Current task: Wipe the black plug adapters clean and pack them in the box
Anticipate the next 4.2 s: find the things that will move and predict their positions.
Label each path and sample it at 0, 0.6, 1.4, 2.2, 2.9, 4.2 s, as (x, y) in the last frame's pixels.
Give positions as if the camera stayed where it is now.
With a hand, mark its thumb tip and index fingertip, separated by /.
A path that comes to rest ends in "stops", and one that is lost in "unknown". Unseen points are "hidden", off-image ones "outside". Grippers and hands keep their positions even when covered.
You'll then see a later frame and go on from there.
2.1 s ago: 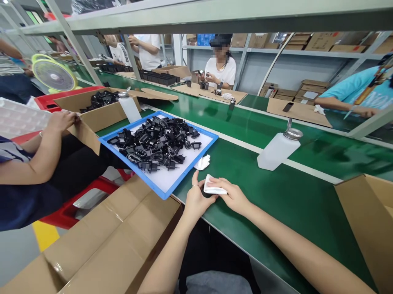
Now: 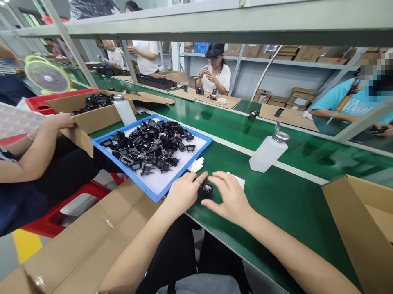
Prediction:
black adapter housing: (206, 190) (205, 190) (201, 190) (206, 190) (208, 190) (220, 212)
black two-pin plug cover: hidden (208, 184) (203, 186) (207, 185) (207, 186) (224, 206)
left hand: (192, 184)/(206, 174) (200, 190)/(200, 175) (203, 193)/(203, 179) (204, 195)/(202, 181) (203, 192)/(201, 187) (216, 217)/(217, 211)
right hand: (204, 196)/(206, 180) (210, 186)/(206, 182) (205, 189)/(204, 185) (205, 189)/(205, 186) (211, 193)/(212, 191) (230, 217)/(229, 195)

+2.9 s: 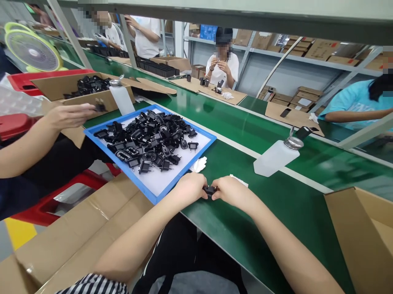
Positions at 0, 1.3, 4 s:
black adapter housing: (210, 193) (226, 220) hidden
black two-pin plug cover: (210, 189) (229, 214) hidden
left hand: (206, 196)/(204, 191) (220, 225)/(220, 218) (232, 245)/(244, 257)
right hand: (214, 198)/(215, 196) (235, 227)/(235, 203) unknown

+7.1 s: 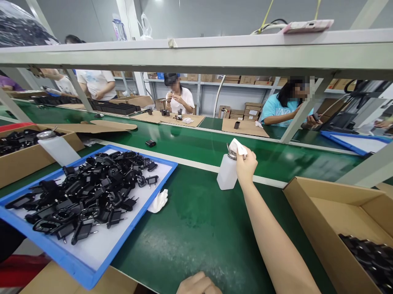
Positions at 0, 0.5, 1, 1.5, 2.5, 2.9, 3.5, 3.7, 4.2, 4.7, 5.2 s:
folded white wiping cloth: (238, 148) (238, 147) (240, 146) (248, 143) (258, 144) (230, 159) (167, 204) (164, 211) (172, 208) (168, 210) (162, 217)
black adapter housing: (150, 144) (150, 144) (150, 144) (150, 144) (189, 143) (185, 175) (156, 229) (150, 228) (146, 227) (149, 229) (154, 230)
right hand: (240, 150)/(237, 145) (240, 149)/(235, 145) (241, 145)/(238, 145) (251, 142)/(245, 140) (259, 138)/(256, 136) (227, 152)/(222, 153) (176, 201)/(170, 199) (175, 213)/(165, 209) (176, 197)/(173, 198) (173, 198)/(171, 197) (175, 213)/(160, 211)

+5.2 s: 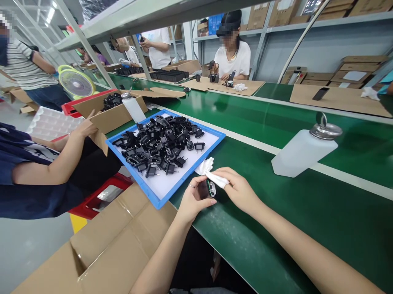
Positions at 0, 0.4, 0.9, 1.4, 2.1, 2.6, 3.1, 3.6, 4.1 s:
folded white wiping cloth: (217, 180) (213, 190) (238, 196) (213, 198) stops
black adapter housing: (208, 189) (201, 188) (202, 185) (201, 205) (198, 206) (198, 206) (199, 209) stops
black two-pin plug cover: hidden hidden hidden hidden (183, 163) (193, 189) (200, 202) stops
left hand: (216, 201)/(207, 178) (214, 195)/(203, 177) (210, 198)/(198, 176) (211, 212)/(201, 190) (173, 190)/(171, 178) (189, 191)/(195, 184) (195, 201)/(203, 199) stops
right hand: (223, 180)/(209, 175) (225, 190)/(206, 191) (234, 184)/(228, 188) (203, 162)/(200, 159) (182, 162)/(177, 162) (198, 193)/(195, 184) (205, 204)/(205, 203) stops

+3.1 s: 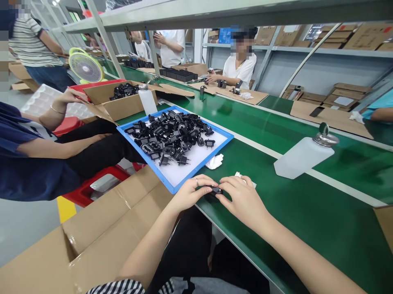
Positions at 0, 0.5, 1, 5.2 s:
black adapter housing: (214, 195) (213, 195) (215, 195) outside
right hand: (219, 192)/(219, 191) (218, 192)/(219, 191) (219, 192)/(220, 192) outside

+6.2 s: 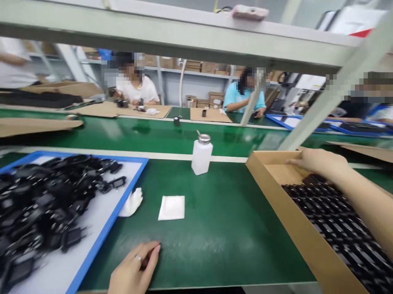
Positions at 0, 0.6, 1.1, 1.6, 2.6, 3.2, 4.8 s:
folded white wiping cloth: (172, 207) (174, 207) (175, 184) (175, 181) (180, 197) (222, 136) (207, 135)
right hand: (285, 160)/(300, 166) (176, 184)/(178, 188) (184, 165)/(180, 168) (178, 172)/(177, 170) (177, 194)/(177, 193) (219, 136)/(220, 140) (208, 136)/(205, 133)

